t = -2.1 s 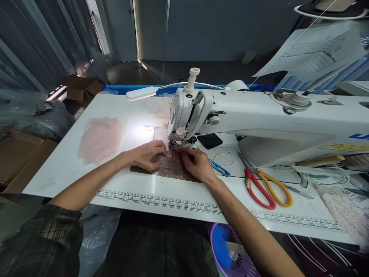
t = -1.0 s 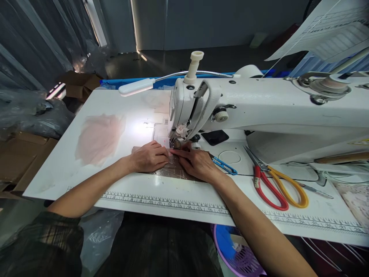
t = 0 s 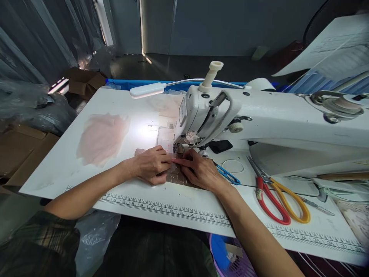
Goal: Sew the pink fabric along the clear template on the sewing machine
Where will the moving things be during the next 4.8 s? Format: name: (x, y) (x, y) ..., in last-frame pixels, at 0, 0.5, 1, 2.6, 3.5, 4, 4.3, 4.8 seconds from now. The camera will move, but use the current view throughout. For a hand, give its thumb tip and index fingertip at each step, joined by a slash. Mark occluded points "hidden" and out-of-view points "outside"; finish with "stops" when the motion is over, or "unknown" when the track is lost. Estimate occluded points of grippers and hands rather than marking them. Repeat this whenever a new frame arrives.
sheer pink fabric piece: (168, 148) (168, 146) (168, 142) (167, 130) (171, 113) (167, 104) (169, 108) (165, 112)
left hand: (166, 173)/(166, 170) (168, 172)/(168, 165) (170, 168)/(170, 159) (169, 162)/(170, 147) (158, 114)/(166, 117) (162, 115)/(156, 122) (154, 125)/(158, 124) (94, 129)/(100, 128)
right hand: (183, 165)/(173, 159) (183, 164)/(174, 157) (181, 165)/(174, 157) (195, 151)/(196, 150) unknown

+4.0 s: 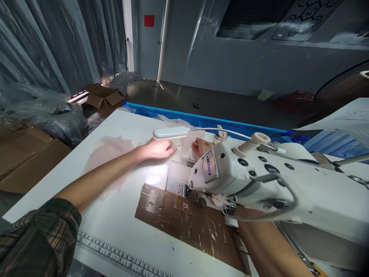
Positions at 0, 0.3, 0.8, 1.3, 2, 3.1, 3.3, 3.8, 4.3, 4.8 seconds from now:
sheer pink fabric piece: (182, 141) (183, 145) (181, 151) stops
sheer pink fabric piece: hidden hidden hidden (106, 164) (172, 232) outside (151, 243) (138, 264) outside (161, 208)
left hand: (174, 149)/(166, 153) (164, 158)/(168, 156) (103, 153)/(108, 151) (104, 157)/(104, 161) (167, 205)/(163, 204) (150, 233)/(141, 234) (160, 211)/(150, 212) (162, 226)/(155, 222) outside/(160, 262) (143, 179)/(144, 178)

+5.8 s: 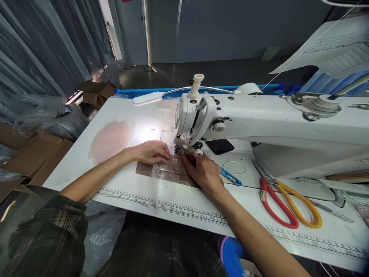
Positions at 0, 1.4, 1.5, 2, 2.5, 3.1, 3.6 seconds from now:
sheer pink fabric piece: (165, 169) (163, 159) (163, 159) (167, 158) stops
left hand: (166, 160)/(170, 160) (169, 153)/(169, 142) (171, 150)/(172, 137) (157, 176)/(157, 174) (168, 184)/(162, 181) (165, 177)/(164, 178) (165, 178)/(164, 179)
right hand: (183, 156)/(188, 158) (172, 166)/(173, 162) (171, 166)/(167, 162) (181, 162)/(170, 152) (187, 157)/(176, 153) (183, 160)/(173, 152) (182, 165)/(171, 159)

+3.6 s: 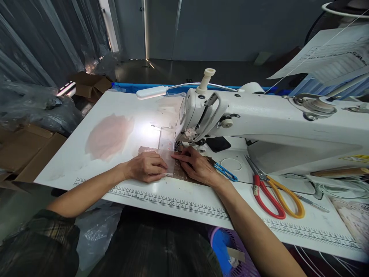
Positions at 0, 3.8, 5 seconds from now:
sheer pink fabric piece: (167, 155) (167, 162) (172, 161)
left hand: (166, 174)/(165, 175) (158, 200)/(170, 182) (167, 173)/(168, 173)
right hand: (182, 161)/(171, 155) (220, 190)/(200, 186) (183, 164)/(173, 158)

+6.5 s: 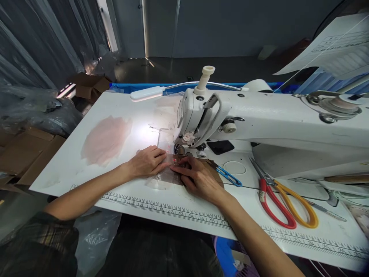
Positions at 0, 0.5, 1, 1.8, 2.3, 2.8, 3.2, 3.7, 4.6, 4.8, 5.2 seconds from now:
sheer pink fabric piece: (164, 165) (165, 165) (166, 164) (169, 163) (169, 162) (167, 163) (168, 163) (169, 161) (167, 158) stops
left hand: (168, 164)/(167, 158) (169, 167)/(170, 156) (169, 165)/(171, 155) (169, 176)/(169, 177) (169, 177)/(167, 177) (171, 169)/(170, 158) (169, 166)/(170, 159) (170, 164)/(172, 155) (170, 161)/(174, 151) stops
right hand: (181, 172)/(169, 169) (182, 170)/(171, 163) (184, 170)/(172, 162) (183, 168)/(171, 159) (184, 169)/(171, 161) (182, 173)/(170, 169) (181, 173)/(169, 170) (182, 172)/(170, 167) stops

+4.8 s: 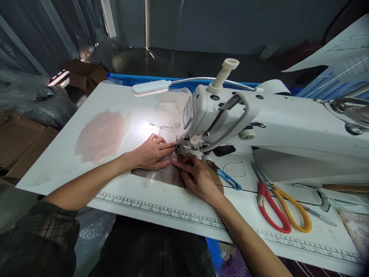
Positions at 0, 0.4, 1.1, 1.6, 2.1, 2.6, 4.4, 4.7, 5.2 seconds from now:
sheer pink fabric piece: (167, 156) (167, 156) (169, 155) (169, 154) (168, 152) (170, 154) (170, 150) (170, 148) (169, 146)
left hand: (170, 161)/(175, 151) (170, 162)/(175, 152) (170, 164)/(171, 159) (173, 160)/(171, 152) (169, 175)/(168, 173) (167, 162)/(170, 164) unknown
right hand: (184, 171)/(170, 164) (183, 171)/(170, 165) (183, 171)/(171, 163) (184, 167)/(176, 155) (192, 162)/(183, 158) (182, 175)/(168, 169) (183, 168)/(173, 162) (182, 167)/(173, 160) (183, 166)/(173, 156)

